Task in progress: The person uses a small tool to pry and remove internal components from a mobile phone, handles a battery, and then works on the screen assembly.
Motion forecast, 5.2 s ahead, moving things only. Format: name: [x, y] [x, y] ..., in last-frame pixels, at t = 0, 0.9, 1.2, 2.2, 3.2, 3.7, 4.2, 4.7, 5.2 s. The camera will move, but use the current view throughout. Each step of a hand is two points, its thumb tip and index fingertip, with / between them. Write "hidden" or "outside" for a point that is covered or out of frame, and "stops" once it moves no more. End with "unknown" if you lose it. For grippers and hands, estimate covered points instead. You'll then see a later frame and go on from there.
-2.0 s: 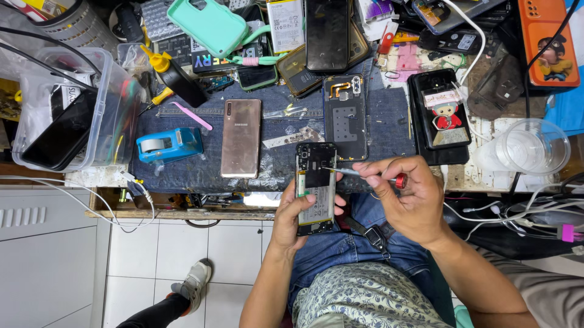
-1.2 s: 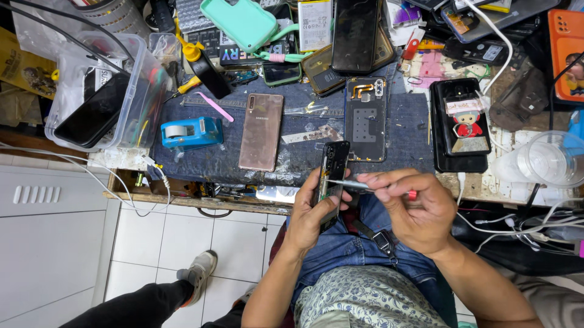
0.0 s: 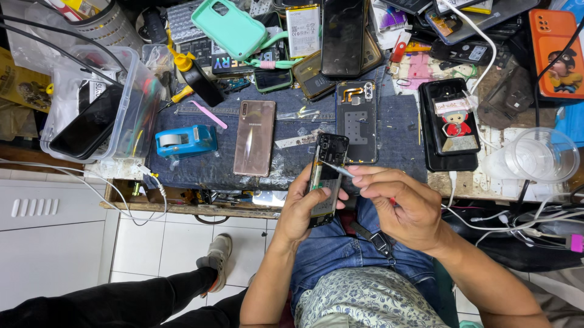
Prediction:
opened black smartphone with yellow-edged battery: [327, 179] [327, 180] [327, 180] [320, 170] [335, 141] [332, 136] [333, 129] [333, 131] [325, 149]
silver precision screwdriver with red cap: [356, 179] [355, 180] [354, 181] [362, 169] [379, 144] [388, 148] [393, 151] [396, 151] [397, 140]
black motherboard cover plate: [332, 151] [333, 153] [333, 153] [326, 143] [348, 117] [344, 116] [340, 98] [342, 101] [335, 122]
left hand: [326, 190]/[336, 168] [326, 191]/[334, 164] [325, 192]/[335, 165] [325, 181]/[329, 154] [334, 159]/[340, 117] [329, 157]/[337, 124] [328, 144]/[340, 107] [327, 143]/[342, 112] [314, 163]/[335, 132]
right hand: [367, 189]/[367, 190] [371, 192]/[361, 194] [371, 190]/[361, 193] [371, 175]/[368, 162] [384, 136]/[384, 143] [377, 149]/[382, 138] [381, 151]/[386, 142] [386, 152]/[390, 143] [387, 141]/[389, 129]

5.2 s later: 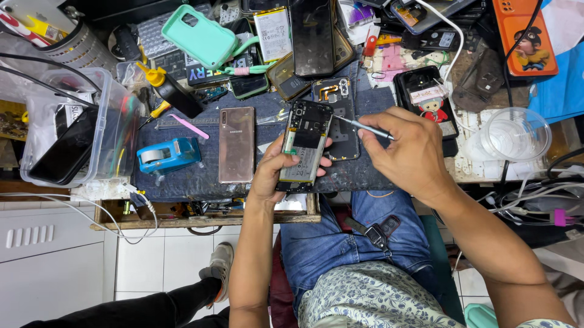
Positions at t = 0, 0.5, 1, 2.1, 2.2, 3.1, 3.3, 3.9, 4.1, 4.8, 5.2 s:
opened black smartphone with yellow-edged battery: [304, 146] [306, 150] [308, 152] [305, 151] [306, 154] [308, 151] [306, 152] [316, 130] [315, 130] [309, 134] [307, 135]
silver precision screwdriver with red cap: [371, 129] [371, 132] [364, 132] [361, 132] [361, 135] [363, 130] [363, 130] [373, 140] [375, 127] [348, 111] [354, 113]
black motherboard cover plate: [311, 118] [314, 124] [315, 127] [312, 126] [312, 128] [315, 126] [312, 127] [318, 100] [319, 100] [316, 109] [315, 109]
left hand: [294, 161]/[313, 128] [300, 167]/[316, 135] [305, 172]/[313, 134] [301, 170]/[314, 139] [301, 170]/[315, 139] [304, 168]/[314, 135] [302, 169]/[313, 137] [313, 142]/[324, 111] [310, 143]/[323, 110] [305, 155]/[314, 121] [302, 154]/[315, 123]
right hand: [362, 132]/[363, 120] [361, 135]/[362, 124] [359, 122]/[379, 136] [349, 135]/[362, 130] [348, 136]/[361, 131] [348, 131]/[366, 116] [352, 134]/[359, 126] [363, 142]/[368, 134] [367, 129]/[369, 121] [347, 112]/[366, 123] [342, 116]/[350, 109]

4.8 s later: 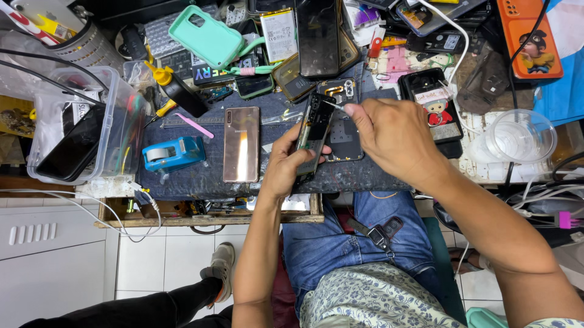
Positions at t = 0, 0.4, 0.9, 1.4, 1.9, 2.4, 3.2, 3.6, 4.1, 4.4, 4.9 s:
silver precision screwdriver with red cap: [352, 112] [358, 114] [352, 112] [356, 112] [369, 124] [359, 117] [358, 121] [357, 121] [356, 120] [355, 119] [359, 124]
black motherboard cover plate: [320, 109] [319, 109] [322, 110] [321, 109] [317, 110] [326, 118] [323, 121] [321, 121] stops
left hand: [309, 155]/[318, 122] [305, 154]/[318, 123] [308, 154]/[322, 126] [309, 153]/[317, 119] [304, 152]/[318, 125] [308, 159]/[327, 135] [308, 163]/[322, 132] [310, 161]/[319, 129] [307, 161]/[314, 128] stops
right hand: [351, 112]/[370, 124] [346, 116]/[354, 109] [348, 111]/[358, 115] [354, 111]/[372, 120] [357, 127]/[362, 115] [353, 121]/[351, 107] [351, 122]/[351, 110] [351, 124]/[351, 114] [350, 121]/[353, 114] [354, 117]/[361, 121] [350, 132]/[360, 118]

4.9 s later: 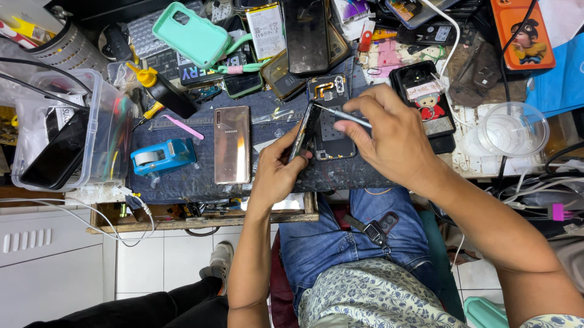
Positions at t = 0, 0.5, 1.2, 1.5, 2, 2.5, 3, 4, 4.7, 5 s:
opened black smartphone with yellow-edged battery: [302, 139] [301, 138] [300, 134] [305, 127] [311, 124] [307, 129] [302, 127] [302, 131] [310, 121] [312, 128]
silver precision screwdriver with red cap: [351, 118] [352, 115] [361, 118] [362, 133] [354, 103] [350, 101] [346, 103] [364, 108] [373, 125] [363, 114]
black motherboard cover plate: [310, 118] [310, 114] [306, 109] [307, 94] [313, 93] [312, 99] [307, 101] [308, 101] [313, 90] [316, 97]
left hand: [301, 160]/[305, 122] [305, 156]/[305, 119] [299, 152]/[304, 121] [300, 139]/[313, 112] [306, 138]/[318, 108] [304, 144]/[318, 114] [303, 146]/[306, 111] [298, 144]/[311, 117] [305, 135]/[320, 104] [302, 144]/[324, 111]
right hand: [342, 127]/[352, 112] [346, 126]/[369, 105] [352, 123]/[362, 112] [349, 135]/[358, 127] [346, 106]/[353, 96] [341, 104]/[347, 94] [336, 108]/[354, 97] [355, 111]/[360, 101] [362, 127]/[368, 120] [357, 117]/[358, 105]

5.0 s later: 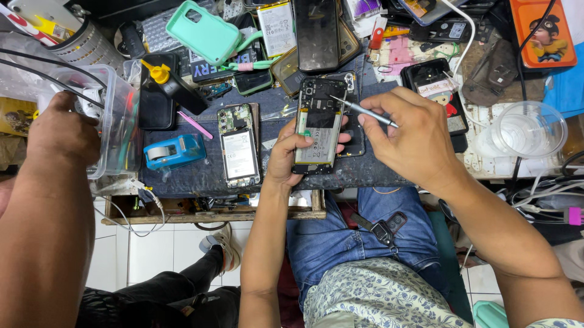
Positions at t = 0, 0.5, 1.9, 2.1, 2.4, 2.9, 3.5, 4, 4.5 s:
opened black smartphone with yellow-edged battery: [318, 127] [313, 128] [328, 150] [332, 153] [336, 157] [333, 157] [317, 161] stops
silver precision screwdriver with red cap: [370, 113] [376, 121] [351, 159] [357, 162] [361, 157] [359, 149] [383, 146] [381, 162] [381, 161]
black motherboard cover plate: [323, 96] [316, 97] [332, 120] [339, 123] [342, 125] [337, 125] [317, 131] stops
left hand: [308, 142]/[331, 110] [301, 144]/[325, 111] [325, 156]/[336, 140] [330, 161]/[342, 142] [334, 161]/[353, 145] [331, 157]/[344, 142] [320, 162]/[322, 132] stops
right hand: [364, 116]/[364, 104] [369, 124]/[371, 113] [344, 161]/[361, 151] [348, 164]/[365, 153] [358, 147]/[365, 147] [355, 144]/[362, 141] [385, 152]/[383, 141] [376, 167]/[379, 152] [378, 167]/[381, 151]

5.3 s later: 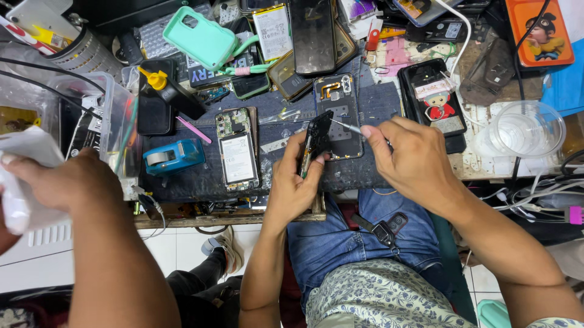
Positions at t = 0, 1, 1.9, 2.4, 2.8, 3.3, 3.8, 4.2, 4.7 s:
opened black smartphone with yellow-edged battery: [314, 149] [314, 143] [306, 143] [323, 133] [320, 134] [320, 134] [326, 151] [321, 163] [325, 165]
silver precision screwdriver with red cap: [368, 134] [367, 123] [378, 133] [387, 139] [383, 136] [386, 123] [358, 132] [396, 48] [358, 132]
black motherboard cover plate: [320, 128] [319, 121] [306, 114] [322, 102] [318, 104] [317, 103] [325, 118] [366, 74] [373, 76]
left hand: [320, 158]/[316, 136] [320, 147]/[314, 125] [313, 140]/[307, 117] [328, 129]/[323, 105] [323, 131]/[318, 106] [324, 130]/[319, 104] [327, 144]/[329, 121] [322, 155]/[324, 131] [326, 159]/[327, 134]
right hand: [364, 130]/[380, 141] [358, 133]/[380, 110] [367, 134]/[372, 130] [372, 139]/[379, 135] [373, 137]/[379, 134] [381, 124]/[385, 121] [354, 130]/[351, 125] [389, 62]/[393, 65] [345, 139]/[338, 134]

